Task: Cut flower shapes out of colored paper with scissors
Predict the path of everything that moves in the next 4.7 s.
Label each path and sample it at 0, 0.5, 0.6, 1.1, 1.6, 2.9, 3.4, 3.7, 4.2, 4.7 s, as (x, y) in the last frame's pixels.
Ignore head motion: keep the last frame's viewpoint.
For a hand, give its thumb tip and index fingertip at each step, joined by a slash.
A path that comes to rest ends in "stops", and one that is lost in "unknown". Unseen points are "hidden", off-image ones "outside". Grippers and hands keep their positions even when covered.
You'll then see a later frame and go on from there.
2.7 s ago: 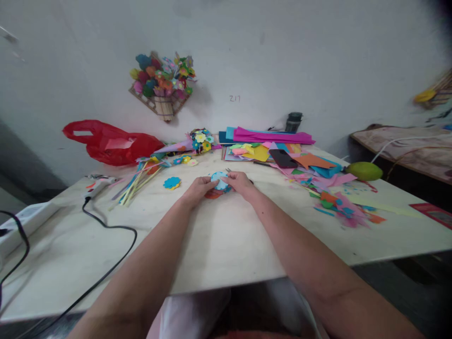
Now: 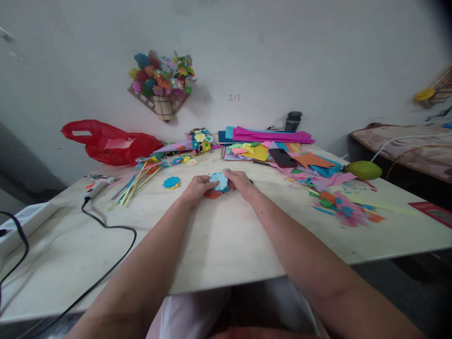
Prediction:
right hand: (222, 171)/(224, 181) (218, 179)/(226, 183) (218, 179)/(226, 183) stops

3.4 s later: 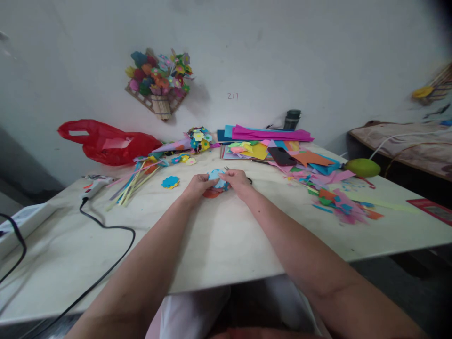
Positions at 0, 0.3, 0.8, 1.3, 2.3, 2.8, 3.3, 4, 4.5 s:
left hand: (220, 180)/(220, 183) (221, 180)/(220, 183) (220, 179)/(219, 181) (219, 178)/(217, 179) (220, 178)/(216, 179) (217, 177)/(214, 179) stops
right hand: (218, 174)/(223, 179) (217, 174)/(223, 179) (218, 173)/(222, 178) (219, 175)/(221, 179) (218, 175)/(222, 179) (240, 180)/(244, 176) (242, 181)/(239, 177) (231, 178)/(231, 174) (228, 182)/(235, 188)

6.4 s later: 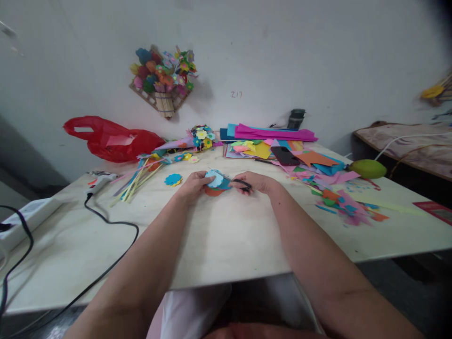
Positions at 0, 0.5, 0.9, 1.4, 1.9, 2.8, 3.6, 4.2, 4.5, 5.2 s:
black-handled scissors: (234, 181) (234, 181) (234, 182) (234, 182) (232, 179) (228, 175) (225, 172) (225, 172) (225, 172) (235, 168)
left hand: (216, 178)/(217, 178) (215, 179)/(216, 180) (216, 180)/(216, 181) (215, 181)/(216, 182) (216, 177)/(217, 178) (215, 173)/(215, 174) (214, 169)/(213, 171) (214, 169)/(212, 171) (214, 169)/(212, 171) (220, 175)/(217, 179)
right hand: (230, 186)/(237, 190) (232, 187)/(238, 191) (234, 188)/(237, 192) (234, 188)/(236, 191) (230, 184)/(233, 189) (227, 178)/(229, 185) (222, 173)/(221, 180) (220, 174)/(220, 179) (218, 175)/(223, 180) (229, 169)/(229, 171)

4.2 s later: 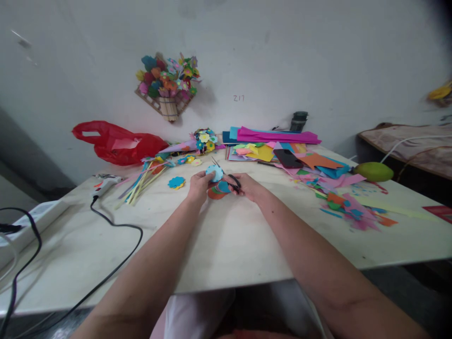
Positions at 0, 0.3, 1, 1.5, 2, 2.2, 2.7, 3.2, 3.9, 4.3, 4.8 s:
light blue paper flower: (215, 173) (214, 173) (220, 179) stops
black-handled scissors: (228, 175) (228, 175) (238, 171) (234, 179) stops
left hand: (217, 172)/(215, 174) (217, 172)/(215, 174) (223, 178)/(220, 182) (218, 179)/(217, 180) stops
right hand: (223, 177)/(224, 182) (221, 178)/(226, 183) (232, 172)/(232, 174) (233, 183)/(238, 189) (232, 186)/(237, 190) (233, 187)/(236, 191) (234, 188)/(234, 191) (235, 191)/(233, 192) (235, 192)/(233, 194) (235, 192)/(231, 191) (234, 188)/(234, 190)

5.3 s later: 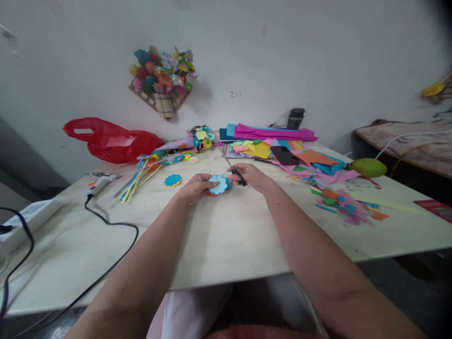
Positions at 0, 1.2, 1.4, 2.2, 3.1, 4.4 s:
light blue paper flower: (218, 184) (217, 180) (219, 185) (211, 171) (203, 171) (206, 171)
black-handled scissors: (232, 169) (228, 167) (227, 168) (231, 167) (230, 185) (227, 185)
left hand: (219, 184)/(219, 185) (220, 180)/(220, 179) (222, 186)/(222, 184) (214, 175)/(214, 173) (205, 172)/(205, 169) (208, 174)/(207, 170)
right hand: (229, 178)/(227, 172) (221, 175)/(224, 168) (221, 177)/(223, 169) (223, 172)/(227, 171) (229, 193)/(231, 192) (227, 193)/(227, 192)

